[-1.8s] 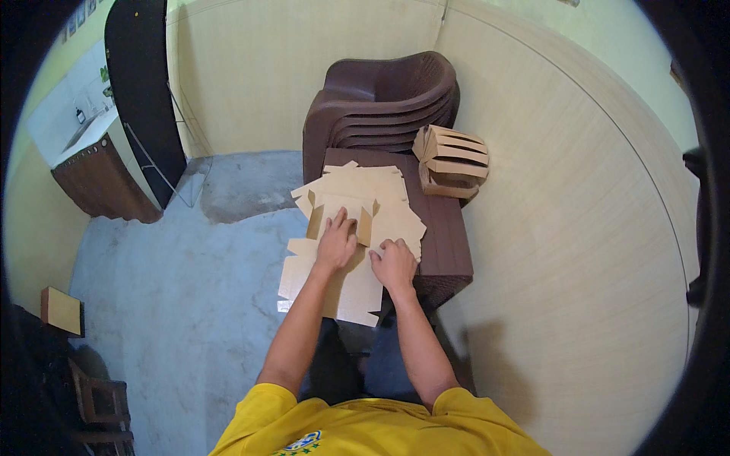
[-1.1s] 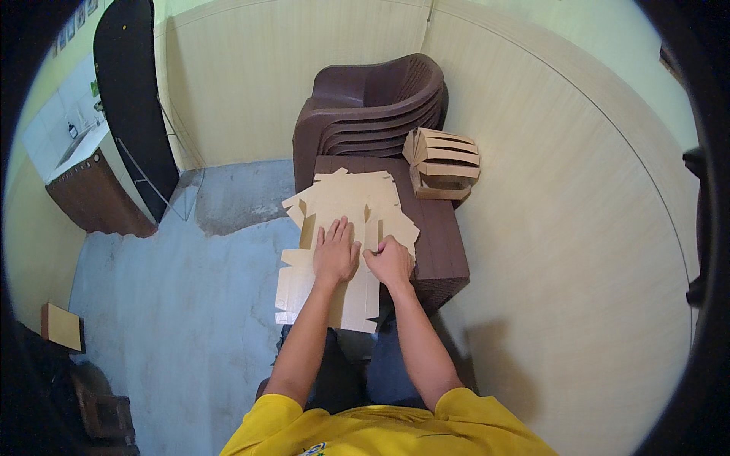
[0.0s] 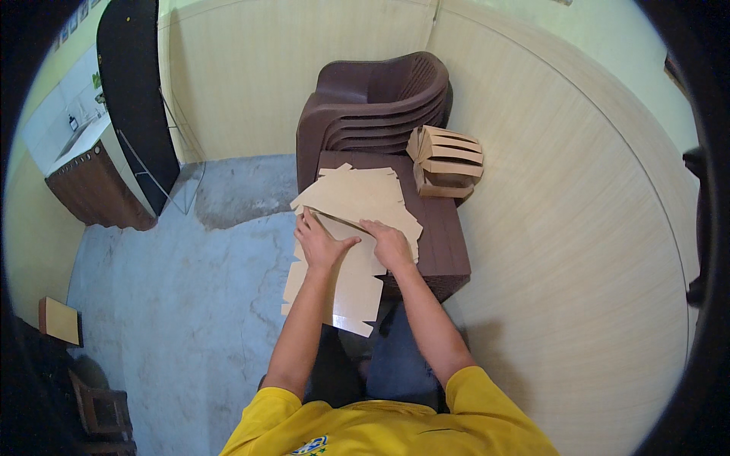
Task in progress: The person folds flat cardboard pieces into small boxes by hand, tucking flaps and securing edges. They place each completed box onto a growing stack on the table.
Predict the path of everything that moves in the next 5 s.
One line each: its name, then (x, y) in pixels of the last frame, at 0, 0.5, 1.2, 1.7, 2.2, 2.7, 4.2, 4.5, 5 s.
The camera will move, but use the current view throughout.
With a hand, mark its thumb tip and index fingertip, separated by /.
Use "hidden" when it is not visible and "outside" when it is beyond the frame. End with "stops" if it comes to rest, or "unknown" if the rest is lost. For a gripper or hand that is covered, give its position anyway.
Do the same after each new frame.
flat die-cut cardboard box blank: (339, 269) (333, 273) (334, 271) (358, 265) (371, 233) (363, 238) (356, 245) (352, 240) (363, 225)
left hand: (353, 240)/(308, 208) (336, 233)/(323, 219) (337, 235)/(333, 217) (368, 251)/(363, 224) (376, 250)/(377, 227) (368, 245)/(368, 231) (365, 228)/(360, 202) (332, 227)/(321, 216) (360, 252)/(360, 232)
right hand: (381, 239)/(363, 221) (371, 250)/(367, 228) (373, 249)/(377, 232) (401, 237)/(402, 233) (416, 219)/(413, 221) (375, 243)/(377, 228) (369, 229)/(379, 224) (367, 257)/(375, 238) (402, 235)/(392, 225)

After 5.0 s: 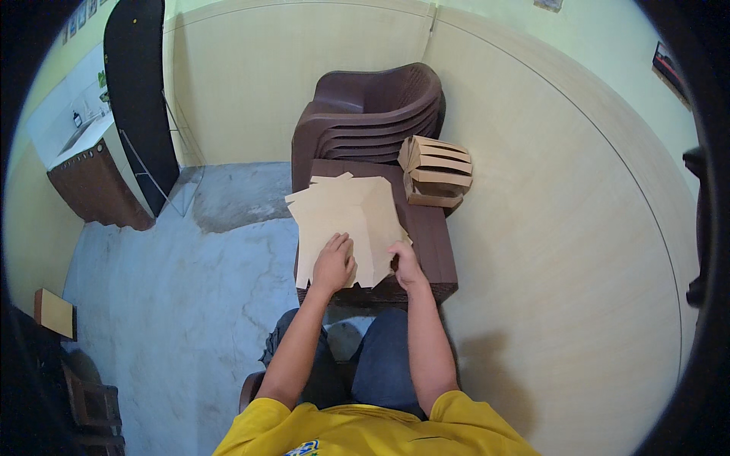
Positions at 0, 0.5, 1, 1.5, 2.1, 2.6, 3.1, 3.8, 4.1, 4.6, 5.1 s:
flat die-cut cardboard box blank: (351, 233) (355, 232) (342, 231) (316, 240) (317, 249) (317, 249) (320, 247) (343, 229) (361, 241) (354, 248) (353, 248)
left hand: (348, 259)/(349, 240) (345, 249)/(347, 241) (347, 246)/(349, 240) (292, 244)/(289, 233) (339, 237)/(340, 221) (336, 239)/(338, 222) (299, 228)/(280, 218) (360, 253)/(359, 234) (371, 267)/(367, 247) (348, 265)/(351, 249) (366, 260)/(362, 240)
right hand: (389, 243)/(379, 233) (414, 232)/(389, 223) (404, 229)/(367, 218) (326, 252)/(344, 236) (346, 268)/(353, 267) (347, 221)/(359, 225) (339, 256)/(353, 236) (360, 250)/(359, 236) (444, 239)/(429, 229) (390, 246)/(400, 233) (388, 256)/(399, 241)

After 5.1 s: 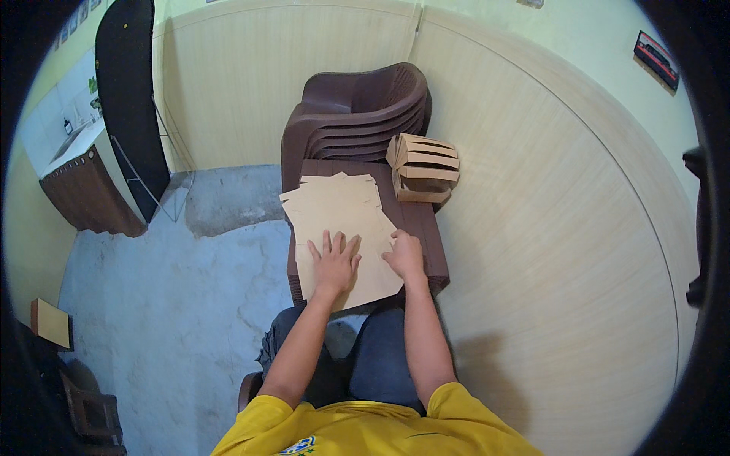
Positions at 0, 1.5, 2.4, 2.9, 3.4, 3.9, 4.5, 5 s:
left hand: (358, 256)/(353, 236) (358, 252)/(362, 236) (315, 249)/(294, 239) (313, 249)/(297, 244) (310, 247)/(301, 232) (315, 249)/(318, 242) (322, 254)/(319, 237) (358, 238)/(355, 218)
right hand: (379, 252)/(389, 237) (388, 218)/(386, 216) (390, 237)/(396, 217) (386, 239)/(387, 226) (382, 242)/(383, 232) (380, 242)/(382, 235) (371, 240)/(385, 229) (380, 216)/(385, 221)

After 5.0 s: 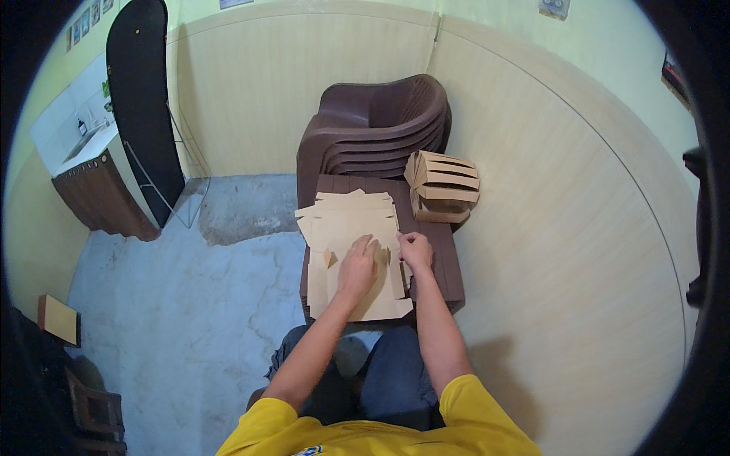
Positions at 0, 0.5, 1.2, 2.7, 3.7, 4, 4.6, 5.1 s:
flat die-cut cardboard box blank: (356, 261) (353, 263) (355, 263) (338, 236) (354, 249) (354, 245) (350, 240) (345, 237)
left hand: (374, 258)/(371, 238) (379, 261)/(382, 242) (381, 247)/(379, 234) (381, 261)/(376, 254) (334, 296)/(333, 288) (333, 288)/(332, 285) (329, 280)/(322, 279) (331, 281)/(328, 272)
right hand: (397, 235)/(402, 240) (394, 232)/(390, 235) (384, 245)/(386, 239) (392, 288)/(384, 282) (374, 297)/(375, 287) (373, 293)/(374, 284) (371, 275)/(385, 268) (341, 278)/(361, 278)

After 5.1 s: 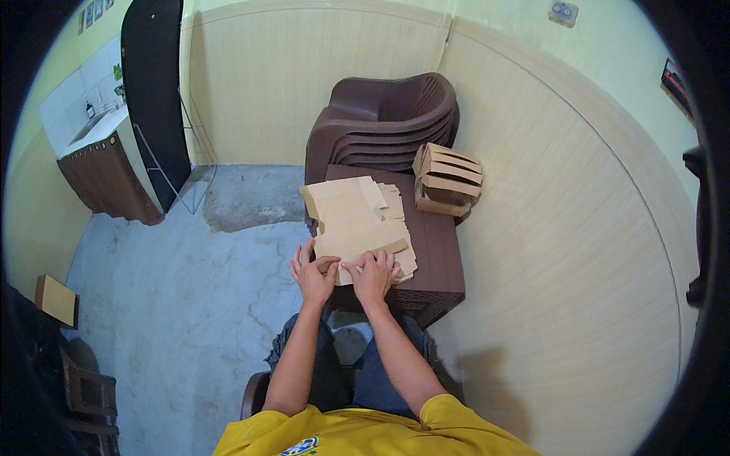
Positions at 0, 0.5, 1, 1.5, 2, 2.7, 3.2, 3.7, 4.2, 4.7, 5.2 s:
left hand: (336, 266)/(334, 257) (334, 267)/(332, 261) (330, 278)/(331, 271) (335, 277)/(332, 258) (342, 282)/(329, 259) (365, 288)/(352, 257) (351, 291)/(347, 260) (390, 279)/(378, 247) (376, 264)/(376, 254) (374, 255)/(377, 241) (378, 254)/(377, 238)
right hand: (346, 263)/(365, 264) (393, 248)/(411, 254) (398, 245)/(407, 247) (397, 254)/(400, 246) (400, 263)/(407, 248) (384, 276)/(394, 254) (396, 264)/(406, 253) (405, 246)/(410, 238) (396, 252)/(405, 246) (385, 246)/(392, 247) (388, 256)/(391, 254)

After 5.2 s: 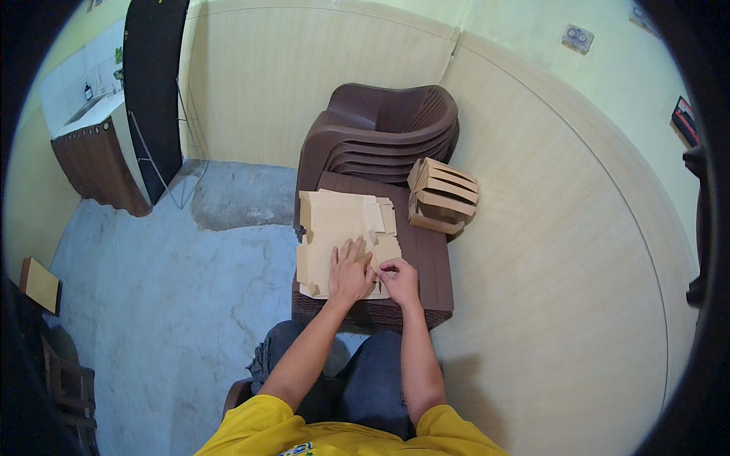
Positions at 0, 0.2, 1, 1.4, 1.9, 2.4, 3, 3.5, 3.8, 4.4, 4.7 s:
flat die-cut cardboard box blank: (339, 242) (338, 242) (341, 243) (338, 243) (338, 245) (360, 251) (348, 263) (351, 260) (352, 258) (353, 252) (354, 252)
left hand: (368, 267)/(368, 250) (369, 270)/(368, 254) (366, 269)/(365, 252) (364, 268)/(364, 250) (372, 285)/(356, 258) (316, 252)/(328, 238) (327, 302)/(296, 287) (382, 321)/(383, 309) (380, 301)/(376, 296) (377, 293)/(376, 286) (372, 289)/(374, 287)
right hand: (377, 270)/(381, 268) (376, 268)/(383, 267) (376, 276)/(387, 275) (373, 253)/(382, 255) (406, 242)/(407, 240) (393, 277)/(389, 265) (366, 287)/(368, 277) (386, 287)/(386, 289) (389, 286)/(388, 286) (382, 289)/(390, 280) (381, 289)/(390, 284)

